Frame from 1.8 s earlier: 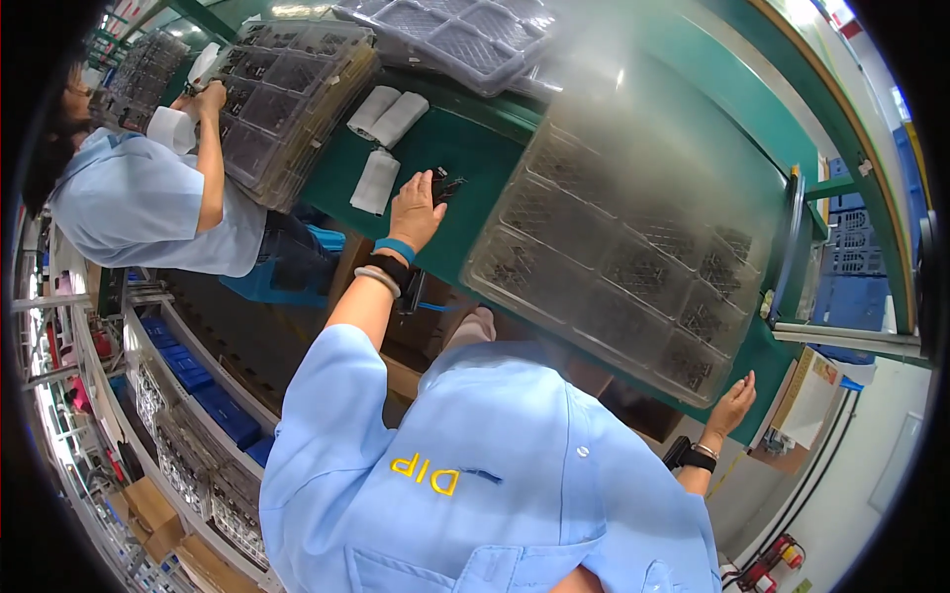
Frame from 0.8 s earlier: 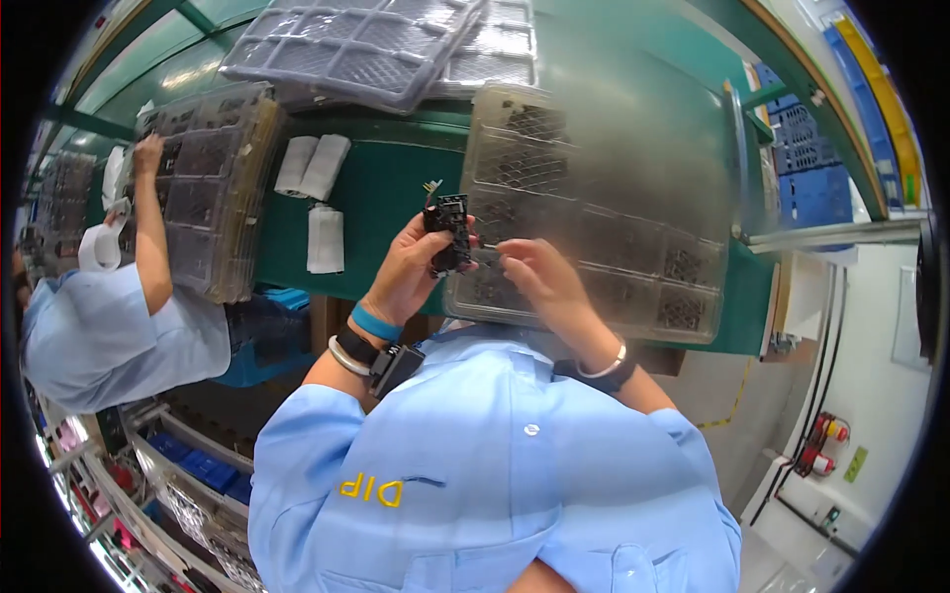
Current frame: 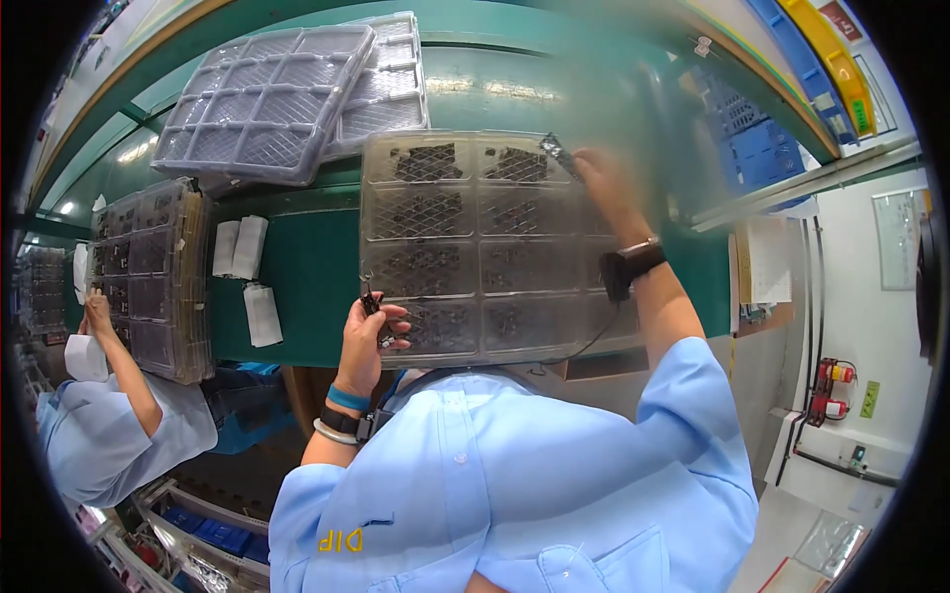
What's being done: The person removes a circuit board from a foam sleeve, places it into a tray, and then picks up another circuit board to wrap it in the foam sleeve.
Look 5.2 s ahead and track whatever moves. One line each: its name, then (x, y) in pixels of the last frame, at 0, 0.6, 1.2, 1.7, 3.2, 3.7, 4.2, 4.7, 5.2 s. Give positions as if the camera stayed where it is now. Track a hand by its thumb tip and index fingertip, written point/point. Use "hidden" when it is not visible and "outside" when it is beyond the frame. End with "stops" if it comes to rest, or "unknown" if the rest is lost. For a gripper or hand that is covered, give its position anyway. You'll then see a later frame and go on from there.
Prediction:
black circuit board with wires: (560, 154) (496, 149) stops
black circuit board with wires: (376, 316) (428, 313) (469, 291) (471, 255) hidden hidden hidden hidden hidden
white foam sleeve roll: (249, 246) (249, 246) (249, 246) (249, 246) (251, 239) (273, 237) (320, 269) (405, 325) (464, 286)
white foam sleeve roll: (226, 248) (226, 248) (226, 248) (226, 248) (219, 255) (246, 231) (280, 262) stops
left hand: (382, 311)/(385, 292) (433, 322)/(437, 306) (469, 314)/(475, 295) (448, 303)/(461, 275) (275, 250)/(241, 234) (275, 256)/(252, 224) (323, 289)/(307, 260) (386, 323)/(394, 285) (439, 304)/(434, 262)
right hand: (574, 160)/(572, 157) (512, 142)/(508, 139) (486, 241)/(473, 255) (510, 247)/(502, 248) (532, 251)/(517, 236) (527, 322)/(520, 305) (493, 312)/(483, 298) (440, 307)/(438, 257) (506, 272)/(496, 257)

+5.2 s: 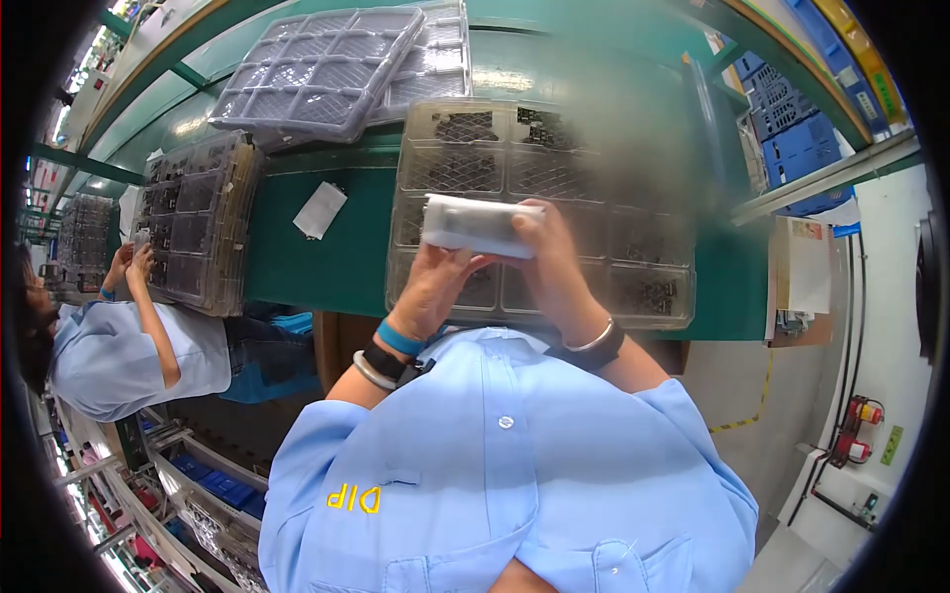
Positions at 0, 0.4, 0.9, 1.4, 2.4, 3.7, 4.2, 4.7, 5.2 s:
white foam sleeve roll: (481, 227) (436, 227) (436, 229) (443, 227) (423, 254) (444, 194) (501, 158) (541, 139) (572, 95)
left hand: (452, 236)/(456, 204) (426, 217)/(436, 194) (456, 233)/(427, 194) (463, 230)/(430, 192) (439, 253)/(409, 213) (423, 193)/(456, 184) (461, 191)/(481, 187) (479, 192)/(486, 183) (490, 190)/(484, 176)
right hand: (521, 214)/(515, 204) (482, 248)/(480, 228) (486, 245)/(475, 224) (477, 228)/(477, 221) (467, 225)/(462, 223) (519, 153)/(511, 150) (571, 96)/(555, 90) (596, 43)/(592, 31) outside

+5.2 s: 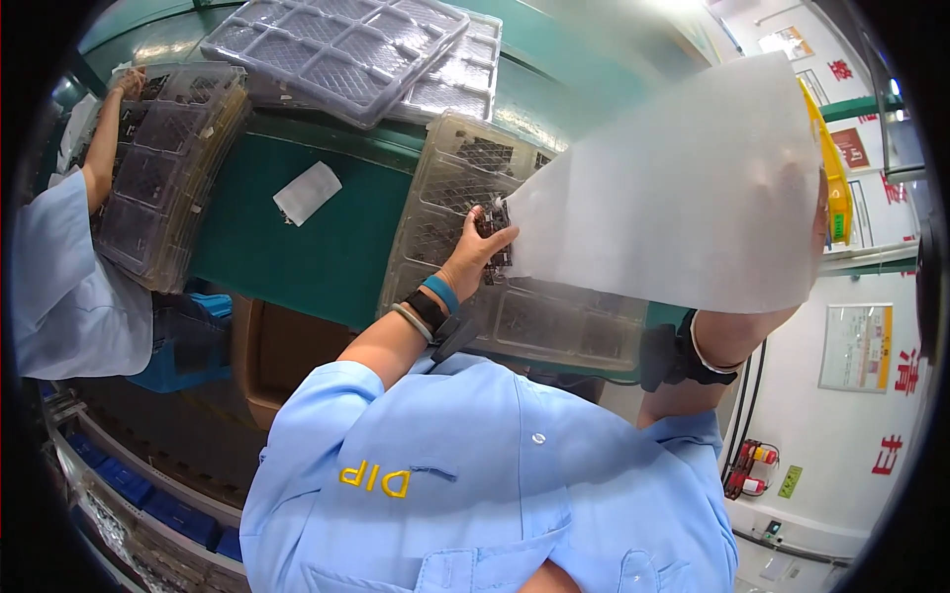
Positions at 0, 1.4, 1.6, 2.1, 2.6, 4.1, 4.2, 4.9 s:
white foam sleeve roll: (668, 200) (623, 241) (635, 253) (662, 269) (593, 289) (606, 308) (602, 310) (571, 264)
left hand: (513, 227)/(496, 209) (437, 273)/(456, 243) (435, 280)/(467, 239) (521, 244)/(527, 224) (592, 277)/(613, 251) (605, 324)/(625, 288) (603, 328)/(625, 293) (585, 269)/(584, 226)
right hand: (799, 216)/(796, 161) (771, 252)/(783, 223) (749, 262)/(769, 238) (719, 295)/(716, 262) (706, 330)/(690, 340) (651, 287)/(635, 282) (651, 286)/(636, 283) (574, 244)/(563, 221)

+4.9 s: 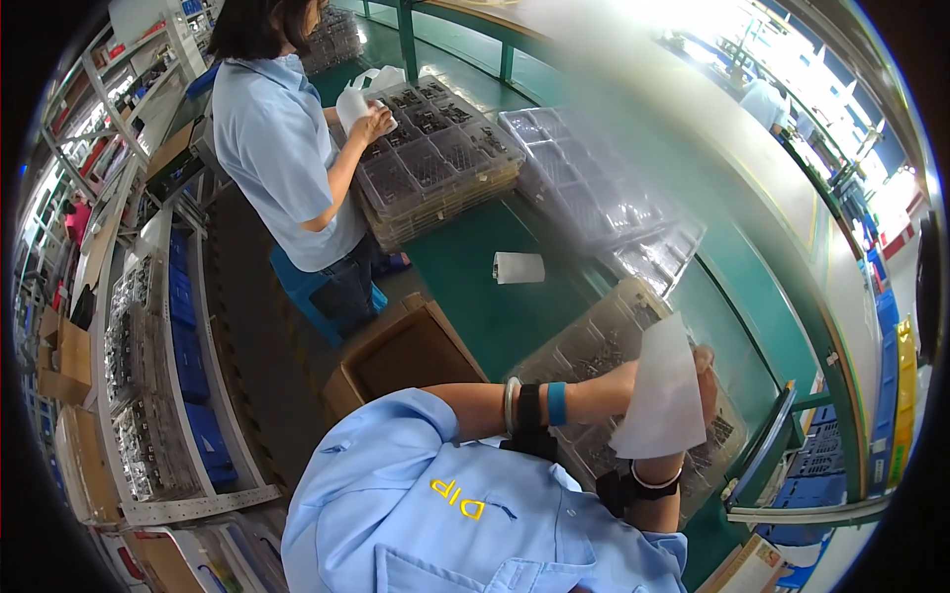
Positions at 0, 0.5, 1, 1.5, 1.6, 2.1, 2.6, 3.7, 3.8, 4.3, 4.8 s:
white foam sleeve roll: (662, 391) (677, 425) (686, 396) (676, 372) (674, 371) (640, 357) (630, 349) (598, 330) (595, 331) (583, 366) (602, 383)
left hand: (669, 397)/(683, 373) (658, 419)/(679, 416) (650, 362)/(661, 341) (658, 332)/(672, 333) (656, 345)/(674, 348) (642, 337)/(646, 325) (631, 328)/(641, 331) (597, 330)/(590, 321) (598, 331)/(594, 321) (588, 372)/(602, 356) (598, 393)/(609, 377)
right hand: (671, 374)/(671, 360) (722, 437)/(715, 418) (747, 400)/(744, 390) (714, 359)/(698, 355) (716, 360)/(701, 358) (681, 361)/(677, 357) (650, 356)/(645, 352) (588, 366)/(594, 347) (586, 367)/(592, 348) (622, 337)/(624, 324) (621, 376)/(614, 367)

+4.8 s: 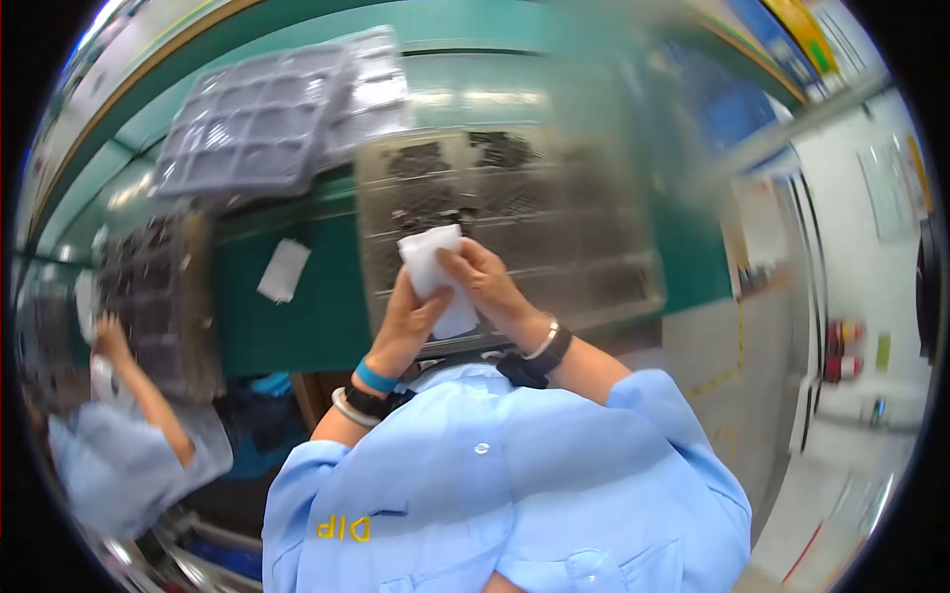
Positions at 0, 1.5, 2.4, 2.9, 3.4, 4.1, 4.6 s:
white foam sleeve roll: (283, 270) (294, 263) (313, 271) (362, 292) (364, 299) (362, 301) (376, 294)
black circuit board with wires: hidden hidden (451, 228) (510, 241) (593, 147) hidden hidden
left hand: (447, 291)/(440, 261) (302, 283)/(280, 250) (306, 274)/(317, 257) (354, 293)/(365, 272) (356, 300)/(356, 283) (358, 300)/(351, 289) (368, 296)/(362, 281)
right hand: (445, 254)/(433, 247) (706, 262)/(704, 250) (455, 236)/(468, 218) (531, 226)/(545, 207) (603, 139)/(612, 134) (585, 132)/(594, 129) (432, 228)/(441, 216)

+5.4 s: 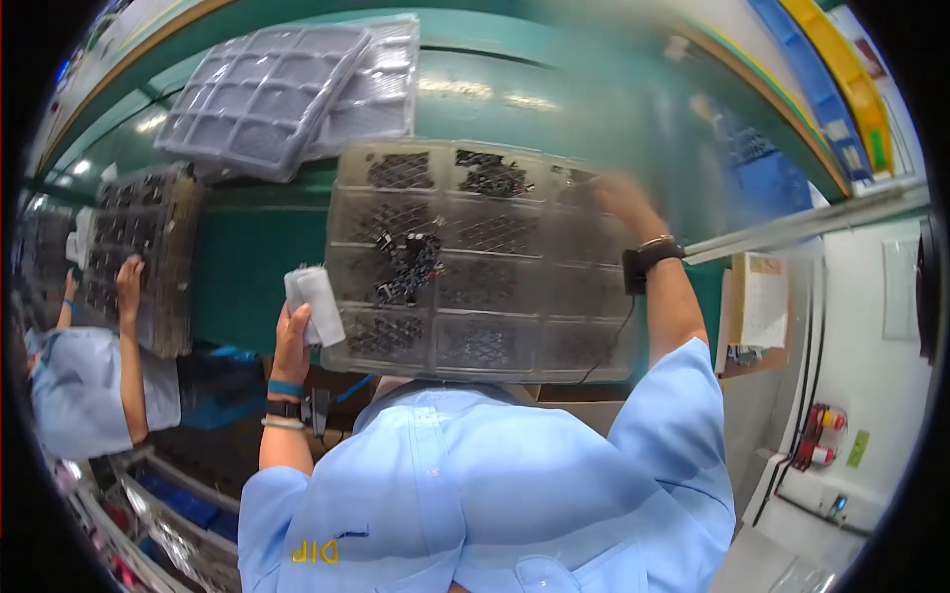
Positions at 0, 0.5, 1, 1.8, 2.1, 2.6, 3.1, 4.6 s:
white foam sleeve roll: (315, 305) (318, 302) (320, 303) (314, 299) (314, 301) (329, 311) (397, 349) (397, 350)
black circuit board with wires: (423, 252) (423, 252) (410, 261) (553, 238) (576, 238) (539, 253) (516, 250) hidden
black circuit board with wires: hidden hidden hidden (383, 244) (383, 244) (383, 244) (383, 244) (417, 258)
left hand: (306, 304)/(311, 286) (310, 302)/(314, 285) (310, 305)/(316, 282) (303, 302)/(311, 283) (302, 301)/(308, 282) (326, 313)/(322, 285) (407, 336)/(413, 285) (426, 260)/(423, 247)
right hand: (601, 192)/(597, 183) (507, 192)/(507, 184) (416, 262)/(419, 251) (580, 241)/(577, 234) (596, 247)/(584, 234) (563, 249)/(554, 241) (539, 242)/(526, 232) (476, 278)/(469, 266)

